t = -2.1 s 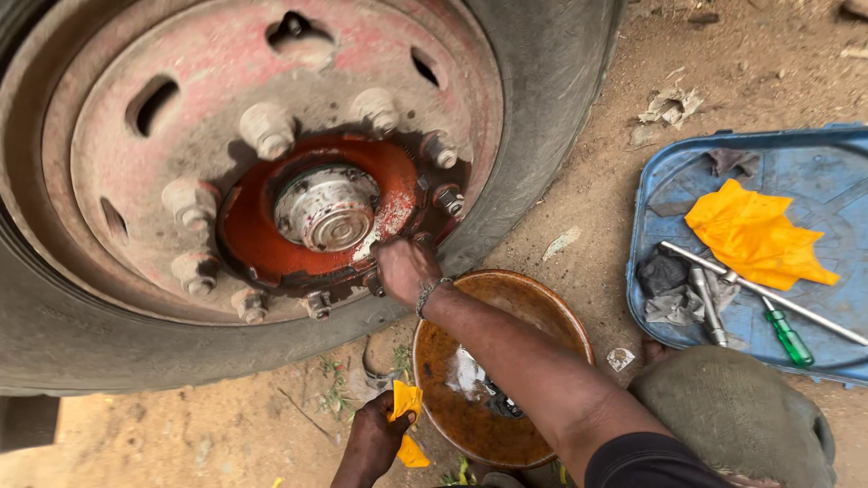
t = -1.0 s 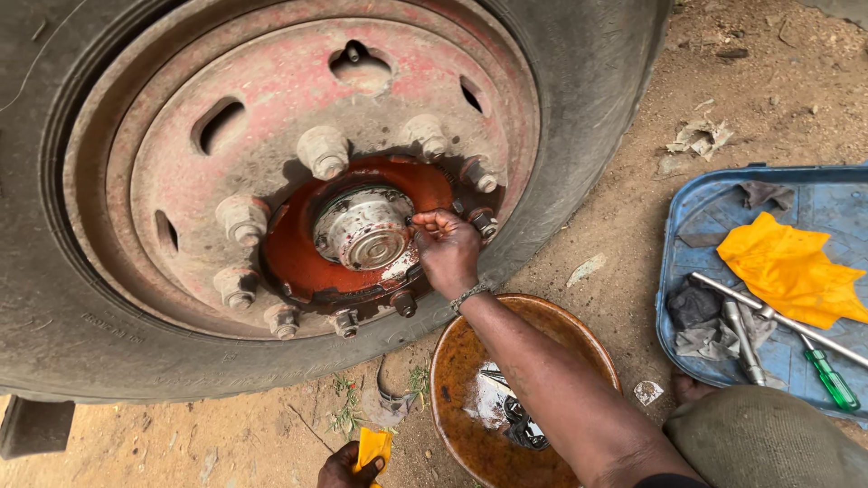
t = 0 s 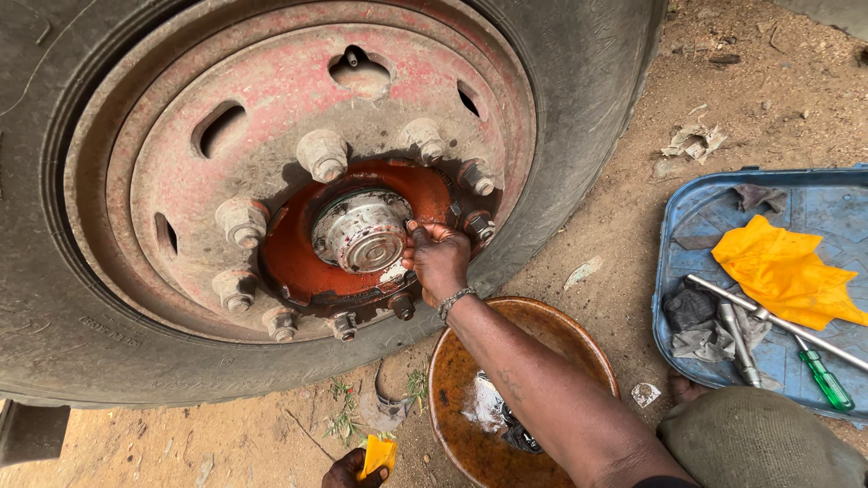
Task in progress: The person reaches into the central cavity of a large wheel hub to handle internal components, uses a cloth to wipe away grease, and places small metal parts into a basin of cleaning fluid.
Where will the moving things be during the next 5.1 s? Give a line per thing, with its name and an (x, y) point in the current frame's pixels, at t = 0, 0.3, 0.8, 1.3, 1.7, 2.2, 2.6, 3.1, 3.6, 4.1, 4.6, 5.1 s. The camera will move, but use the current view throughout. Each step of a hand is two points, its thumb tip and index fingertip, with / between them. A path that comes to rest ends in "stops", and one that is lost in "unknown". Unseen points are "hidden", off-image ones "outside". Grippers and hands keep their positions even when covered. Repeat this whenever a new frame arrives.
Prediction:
small yellow cloth piece: (380, 455) (380, 456) (384, 456) (383, 458) (382, 459) (384, 461) (385, 460) (384, 461) (386, 461) (388, 461) (393, 438) (433, 391)
left hand: (386, 465)/(381, 456) (387, 465)/(382, 454) (391, 466)/(385, 458) (391, 467)/(387, 462) (390, 467)/(385, 461) (389, 470)/(385, 463) (389, 474)/(385, 470) (391, 473)/(386, 469) (393, 473)/(387, 468) (395, 469)/(388, 464) (398, 458)/(394, 446) (424, 396)/(430, 387)
right hand: (411, 225)/(409, 235) (412, 238)/(411, 230) (413, 230)/(409, 230) (411, 223)/(406, 239) (410, 229)/(403, 242) (415, 225)/(413, 239) (416, 231)/(414, 229) (409, 230)/(411, 225) (412, 234)/(408, 228) (414, 227)/(410, 220) (418, 222)/(414, 219) (449, 213)/(448, 209)

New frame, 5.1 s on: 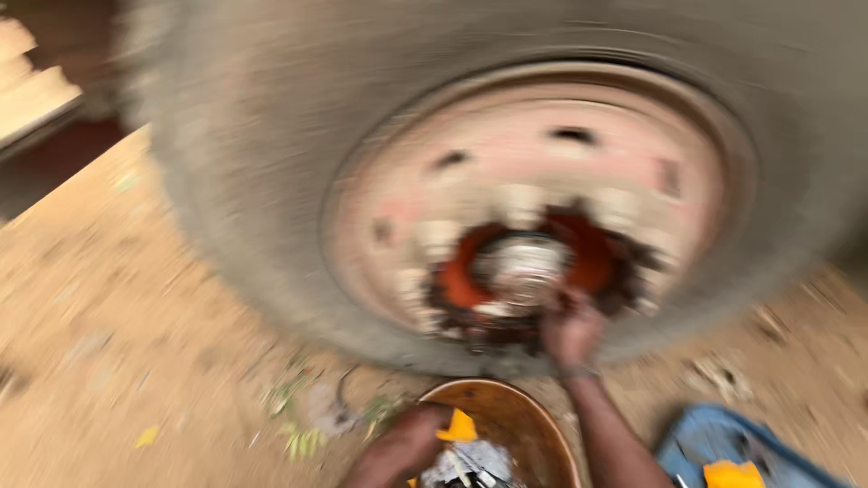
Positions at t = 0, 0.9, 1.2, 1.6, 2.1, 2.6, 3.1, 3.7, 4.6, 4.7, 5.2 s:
small yellow cloth piece: (458, 428) (462, 462) (452, 467) (452, 469) (454, 470) (437, 470) (424, 469) (422, 476) stops
left hand: (453, 428)/(454, 423) (446, 482)/(460, 447) (447, 482)/(452, 455) (444, 485)/(443, 460) (446, 486)/(446, 460) (428, 487)/(426, 467) outside/(420, 465) (422, 467)/(421, 475) (423, 473)/(422, 478) stops
right hand: (560, 296)/(559, 293) (581, 288)/(586, 285) (567, 291)/(562, 284) (557, 291)/(552, 291) (556, 298)/(551, 297) (555, 300)/(542, 299) (539, 304)/(533, 309) (531, 296)/(522, 308) (528, 302)/(526, 306) (536, 301)/(527, 308) (536, 300)/(532, 306)

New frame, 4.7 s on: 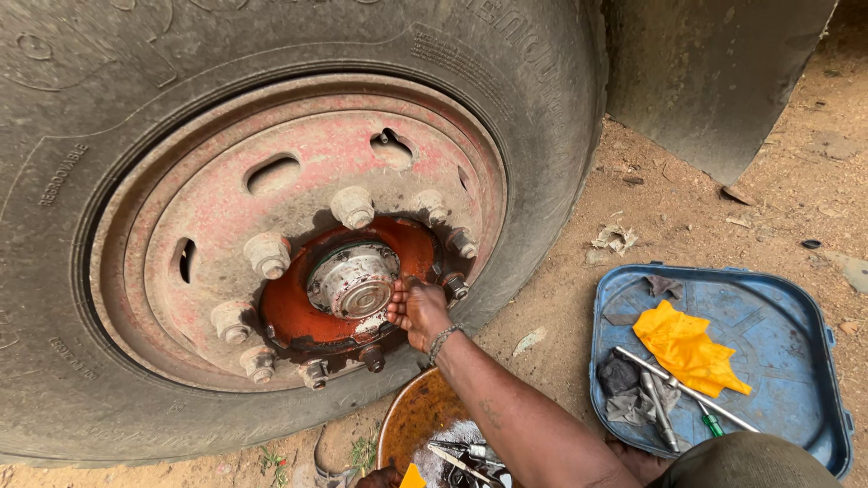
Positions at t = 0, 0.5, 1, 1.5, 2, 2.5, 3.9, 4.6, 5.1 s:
small yellow cloth piece: (412, 479) (414, 478) (415, 481) (416, 479) (417, 479) (419, 481) (425, 470) (426, 458) (414, 468)
left hand: (412, 473)/(414, 477) (412, 476)/(414, 477) (413, 479)/(414, 478) (414, 482)/(415, 479) (415, 485)/(416, 479) (415, 483)/(415, 477) (430, 485)/(418, 468) (418, 484)/(415, 456) outside/(404, 459)
right hand: (401, 276)/(396, 287) (399, 275)/(398, 283) (397, 273)/(397, 282) (399, 279)/(393, 284) (396, 274)/(399, 281) (401, 276)/(397, 285) (411, 272)/(410, 276) (400, 237)/(396, 245) (403, 239)/(403, 238)

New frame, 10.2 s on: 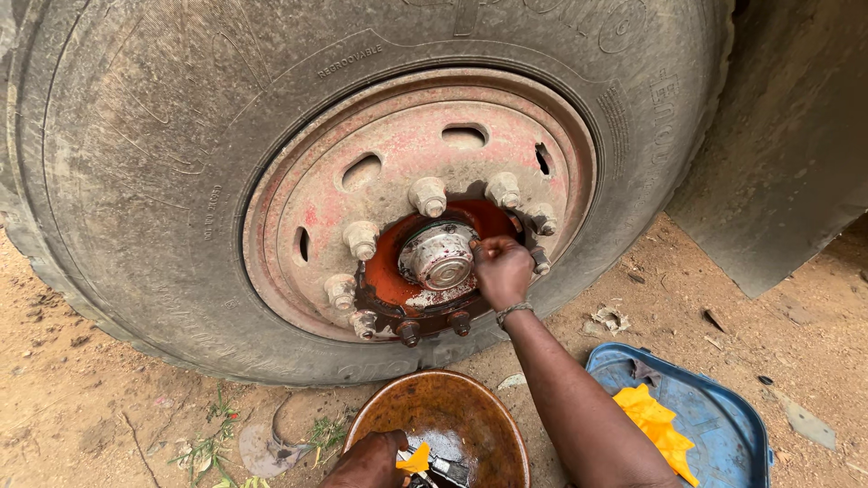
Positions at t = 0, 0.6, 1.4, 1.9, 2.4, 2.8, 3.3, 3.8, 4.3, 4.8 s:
right hand: (484, 249)/(482, 249) (479, 238)/(479, 246) (481, 248)/(476, 246) (473, 239)/(470, 246) (483, 248)/(480, 242) (482, 246)/(481, 248) (445, 238)/(457, 233) (457, 221)/(465, 231) (456, 224)/(463, 229) (453, 227)/(465, 230)

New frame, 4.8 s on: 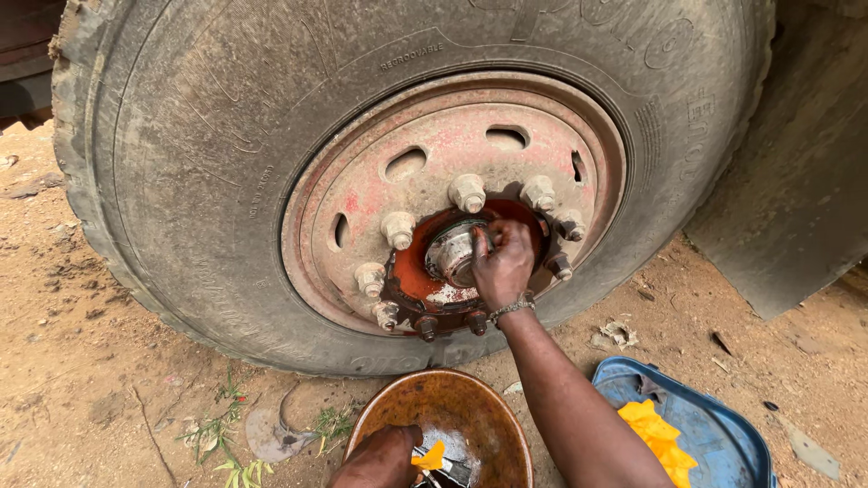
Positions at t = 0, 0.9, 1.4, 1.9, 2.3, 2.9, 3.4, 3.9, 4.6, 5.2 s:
left hand: (409, 472)/(416, 445) (407, 476)/(416, 451) (412, 479)/(416, 452) (412, 480)/(415, 450) (407, 466)/(412, 444) (416, 482)/(420, 453) (415, 481)/(424, 453) (417, 484)/(420, 454) (425, 486)/(415, 457) (419, 479)/(421, 452)

